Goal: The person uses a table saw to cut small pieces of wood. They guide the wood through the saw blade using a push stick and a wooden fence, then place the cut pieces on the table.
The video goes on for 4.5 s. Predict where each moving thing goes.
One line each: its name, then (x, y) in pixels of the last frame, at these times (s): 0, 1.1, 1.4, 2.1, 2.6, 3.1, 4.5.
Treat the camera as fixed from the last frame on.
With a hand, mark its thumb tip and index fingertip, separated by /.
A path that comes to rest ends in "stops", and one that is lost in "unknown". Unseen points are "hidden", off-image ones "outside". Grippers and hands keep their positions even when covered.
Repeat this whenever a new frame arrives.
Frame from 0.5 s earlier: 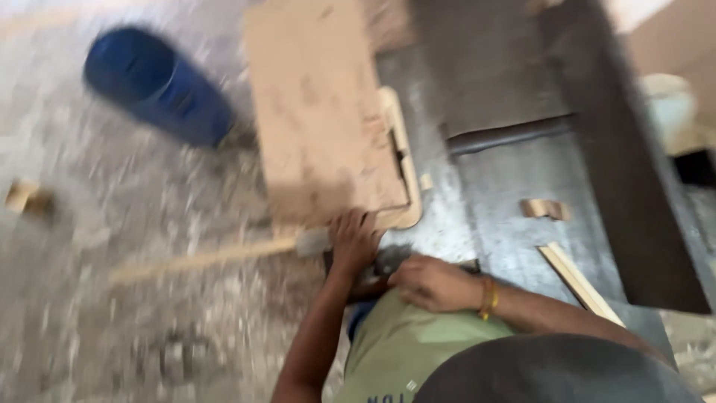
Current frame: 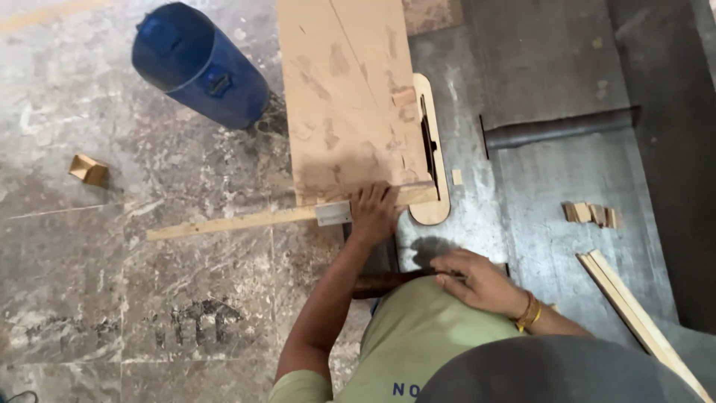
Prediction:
short thin wooden strip: (378, 189) (380, 190) (377, 190) (375, 192) (379, 192) (380, 190) (395, 184)
left hand: (404, 208)/(397, 187) (397, 208)/(396, 185) (399, 206)/(398, 184) (403, 208)/(402, 187) (399, 206)/(402, 189) (386, 189)/(381, 188) (400, 182)/(393, 175)
right hand: (440, 278)/(434, 266) (440, 276)/(436, 262) (437, 275)/(434, 262) (439, 248)/(439, 236) (408, 231)/(405, 207) (412, 232)/(408, 213) (412, 239)/(405, 219)

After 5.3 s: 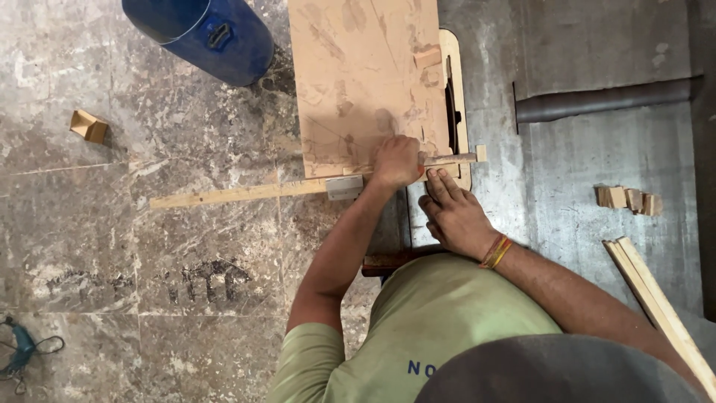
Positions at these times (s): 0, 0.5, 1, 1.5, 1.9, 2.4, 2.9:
left hand: (423, 158)/(414, 152) (423, 156)/(415, 151) (418, 167)/(417, 153) (421, 162)/(419, 152) (422, 165)/(419, 158) (431, 182)/(420, 164) (435, 183)/(419, 166)
right hand: (430, 225)/(423, 199) (430, 224)/(423, 199) (430, 225)/(422, 200) (429, 224)/(422, 198) (429, 222)/(422, 197) (434, 217)/(429, 194) (479, 168)/(477, 156)

